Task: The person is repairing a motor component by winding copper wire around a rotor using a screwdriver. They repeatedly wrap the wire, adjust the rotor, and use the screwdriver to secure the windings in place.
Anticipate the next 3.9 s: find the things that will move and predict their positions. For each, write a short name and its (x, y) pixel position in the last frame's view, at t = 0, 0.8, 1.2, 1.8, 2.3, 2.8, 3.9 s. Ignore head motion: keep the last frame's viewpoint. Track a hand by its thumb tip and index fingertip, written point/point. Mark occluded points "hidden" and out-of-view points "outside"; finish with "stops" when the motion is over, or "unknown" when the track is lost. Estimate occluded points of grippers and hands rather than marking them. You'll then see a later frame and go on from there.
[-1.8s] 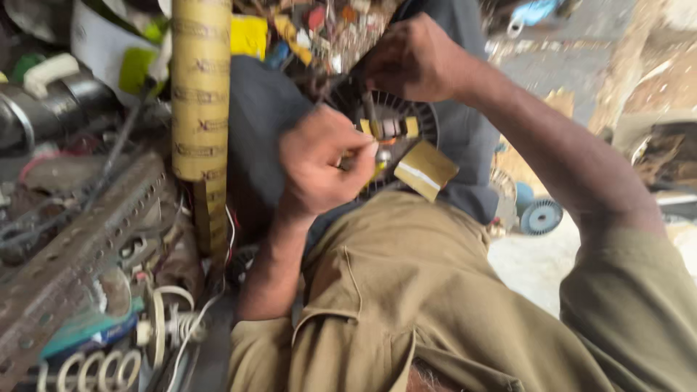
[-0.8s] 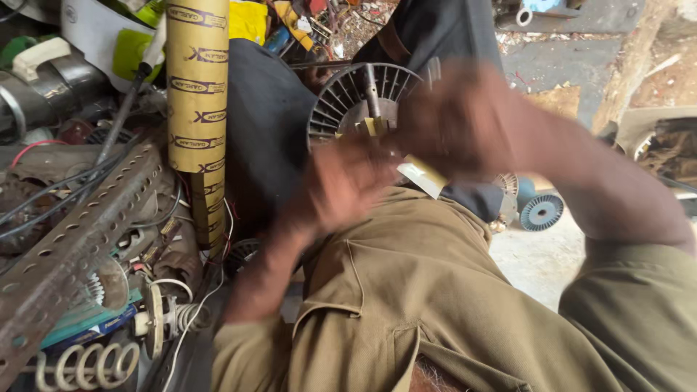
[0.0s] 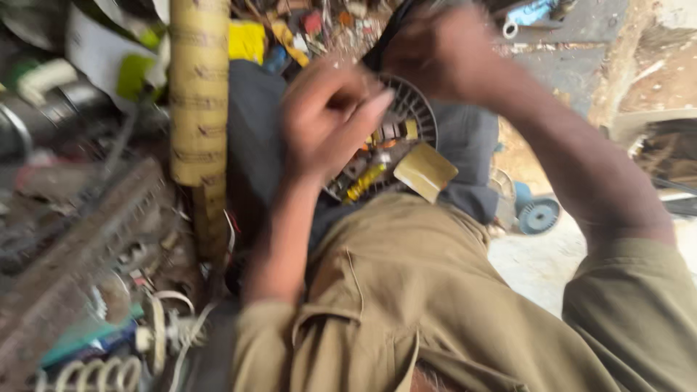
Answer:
motor rotor with metal shaft: (390, 133) (379, 134) (363, 135) (371, 136) (377, 140) (362, 149) (369, 136)
left hand: (382, 98)/(367, 100) (389, 110)/(382, 102) (398, 90)/(380, 83) (398, 101)/(385, 93) (383, 114)/(365, 110) (355, 176)/(337, 150) (378, 147)/(361, 111)
right hand: (396, 79)/(393, 70) (433, 173)/(407, 160) (408, 101)/(401, 88) (421, 106)/(422, 98) (406, 99)/(405, 92) (365, 99)/(361, 92) (355, 92)/(361, 83)

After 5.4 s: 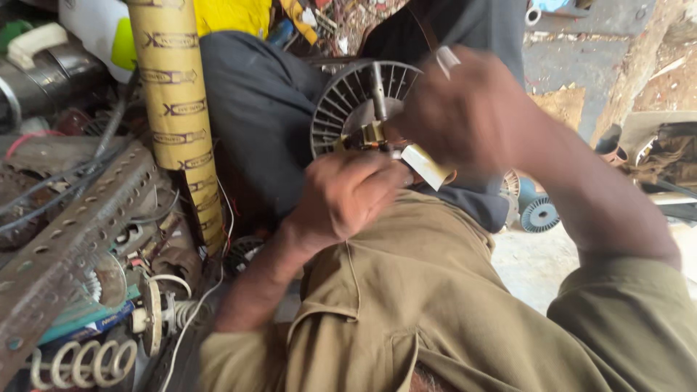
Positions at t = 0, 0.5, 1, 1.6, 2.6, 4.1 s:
motor rotor with metal shaft: (375, 134) (398, 130) (385, 128) (383, 136) hidden (393, 131)
thin copper wire: (425, 33) (373, 54) (397, 49) (385, 64) hidden hidden
left hand: (400, 174)/(394, 164) (392, 122)/(387, 116) (404, 93)/(398, 79) (404, 101)/(400, 87) (455, 105)/(453, 100) (345, 145)/(338, 135)
right hand: (416, 133)/(401, 123) (418, 171)/(411, 169) (441, 163)/(433, 155) (429, 175)/(393, 157) (453, 105)/(451, 108) (422, 70)/(414, 69)

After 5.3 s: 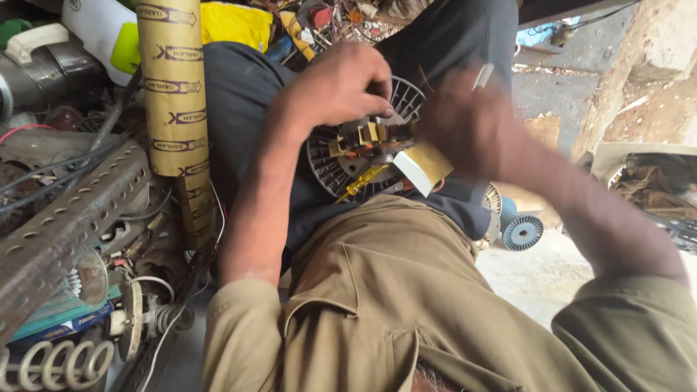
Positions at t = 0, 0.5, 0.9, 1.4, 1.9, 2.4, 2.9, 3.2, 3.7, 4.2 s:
motor rotor with metal shaft: (374, 136) (392, 140) (395, 137) (378, 138) (380, 140) (395, 139) (395, 130) (386, 140) (381, 136) (379, 150)
thin copper wire: (426, 83) (404, 86) (395, 82) (422, 79) (456, 20) (427, 40) (400, 60) (385, 71) (420, 62) hidden
left hand: (400, 113)/(392, 100) (378, 152)/(372, 150) (394, 119)/(390, 110) (412, 107)/(402, 94) (408, 109)/(395, 101) (408, 105)/(391, 99) (378, 130)/(370, 129) (396, 107)/(390, 102) (401, 100)/(391, 93) (400, 123)/(386, 113)
right hand: (435, 140)/(435, 133) (395, 107)/(392, 98) (424, 182)/(419, 176) (425, 151)/(411, 147) (428, 122)/(421, 115) (416, 79)/(420, 71) (391, 95)/(389, 84) (425, 176)/(403, 167) (426, 160)/(417, 153) (431, 121)/(422, 115)

